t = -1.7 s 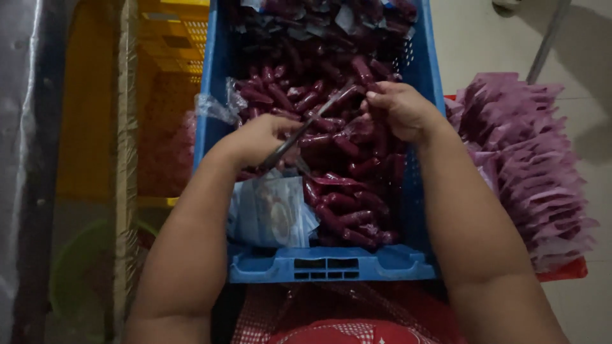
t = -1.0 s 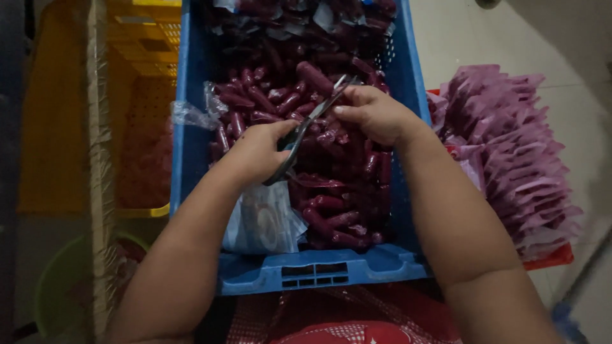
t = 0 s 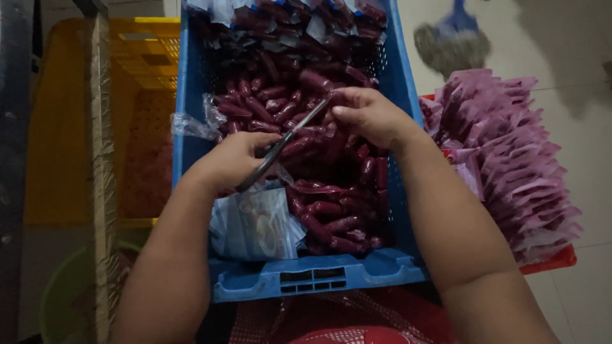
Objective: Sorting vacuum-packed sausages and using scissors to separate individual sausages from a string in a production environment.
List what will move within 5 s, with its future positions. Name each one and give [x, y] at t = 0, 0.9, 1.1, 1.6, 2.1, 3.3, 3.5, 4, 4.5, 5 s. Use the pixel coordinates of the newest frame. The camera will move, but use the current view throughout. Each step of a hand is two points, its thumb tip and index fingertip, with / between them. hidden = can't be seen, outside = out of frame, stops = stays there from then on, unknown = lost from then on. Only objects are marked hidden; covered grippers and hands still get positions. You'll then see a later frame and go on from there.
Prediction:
black-handled scissors: [283, 141] [287, 138] [279, 133] [286, 148] [275, 144] [248, 113] [251, 114] [249, 110] [246, 110] [267, 142]
string of dark red sausages: [338, 115] [330, 118] [337, 110] [329, 116] [332, 121] [394, 85] [424, 101] [443, 78] [493, 152] [359, 101]
left hand: [289, 168]/[284, 141] [286, 165]/[287, 135] [265, 167]/[270, 135] [265, 174]/[277, 141] [254, 170]/[266, 143] [251, 138]/[257, 120] [251, 137]/[257, 120] [257, 140]/[248, 115] [258, 132]/[250, 112] [262, 169]/[275, 141]
right hand: [331, 112]/[323, 97] [321, 123]/[316, 113] [334, 101]/[331, 87] [312, 111]/[313, 88] [322, 135]/[325, 114] [406, 41]/[394, 43] [485, 2]/[460, 17] outside/[426, 2] outside/[402, 8] [354, 86]/[349, 78]

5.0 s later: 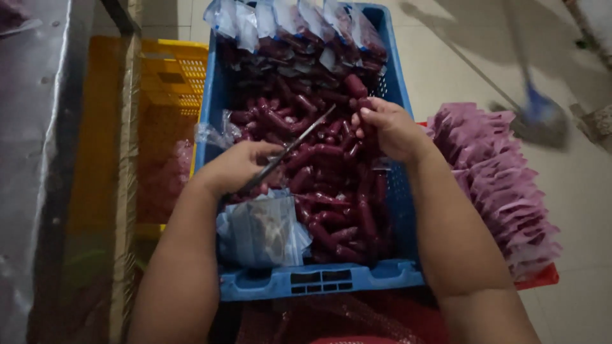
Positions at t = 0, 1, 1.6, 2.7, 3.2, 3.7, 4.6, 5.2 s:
black-handled scissors: [283, 155] [306, 146] [295, 145] [301, 145] [315, 159] [301, 139] [285, 136] [283, 140]
string of dark red sausages: [364, 124] [343, 127] [357, 125] [356, 131] [359, 130] [340, 129] [350, 138] [354, 146]
left hand: [278, 178]/[289, 155] [294, 174]/[299, 143] [297, 174]/[297, 151] [294, 176]/[297, 146] [296, 182]/[307, 150] [290, 171]/[299, 140] [285, 166]/[291, 147] [284, 168]/[291, 149]
right hand: [360, 111]/[355, 104] [328, 132]/[330, 115] [349, 124]/[344, 111] [348, 116]/[345, 103] [347, 112]/[346, 104] [337, 141]/[335, 116] [343, 132]/[334, 124] [343, 130]/[337, 124]

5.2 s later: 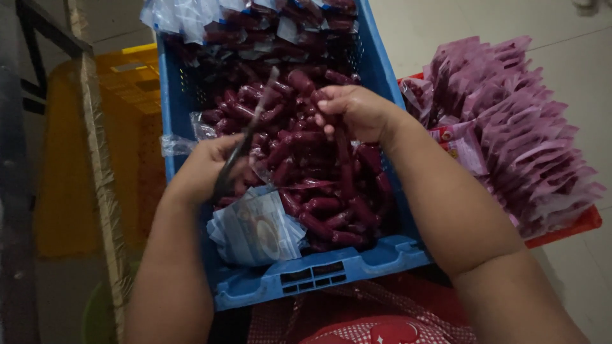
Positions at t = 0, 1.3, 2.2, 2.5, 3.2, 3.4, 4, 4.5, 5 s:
black-handled scissors: [248, 137] [271, 157] [235, 134] [236, 135] [260, 143] [248, 140] [262, 149] [265, 143] [265, 143]
string of dark red sausages: [335, 122] [328, 129] [302, 128] [309, 135] [302, 122] [300, 122] [310, 118] [305, 120] [310, 126]
left hand: [254, 167]/[260, 143] [253, 184]/[263, 154] [243, 163]/[252, 136] [244, 165]/[244, 134] [254, 171]/[261, 144] [251, 166]/[261, 145] [260, 175]/[273, 158] [266, 165]/[263, 140] [261, 168]/[275, 149]
right hand: [319, 107]/[311, 102] [312, 104]/[307, 88] [302, 150]/[287, 131] [299, 126]/[294, 126] [295, 128]/[280, 111] [304, 146]/[292, 134] [306, 121]/[294, 112] [296, 124]/[282, 111] [296, 121]/[288, 115]

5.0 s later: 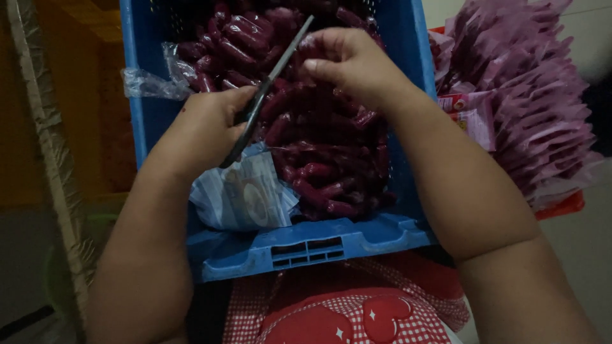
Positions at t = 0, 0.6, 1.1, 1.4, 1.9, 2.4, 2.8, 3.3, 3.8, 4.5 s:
black-handled scissors: [265, 91] [277, 110] [248, 83] [222, 72] [253, 96] [263, 88] [261, 93] [271, 100] [281, 106] [282, 103]
string of dark red sausages: [320, 75] [320, 71] [311, 61] [314, 68] [330, 48] [311, 63] [309, 64] [341, 58] [327, 60] [324, 60]
left hand: [259, 123]/[276, 100] [251, 140]/[270, 106] [239, 126]/[255, 88] [231, 105]/[225, 67] [251, 131]/[267, 108] [271, 132]/[261, 92] [265, 136]/[261, 95] [247, 138]/[258, 103] [257, 140]/[272, 100] [262, 129]/[274, 99]
right hand: [305, 66]/[295, 57] [298, 59]/[297, 38] [306, 88]/[298, 39] [301, 76]/[295, 76] [321, 51]/[311, 34] [295, 75]/[288, 51] [295, 79]/[285, 62] [329, 28]/[324, 21] [314, 38]/[311, 32] [313, 37]/[311, 28]

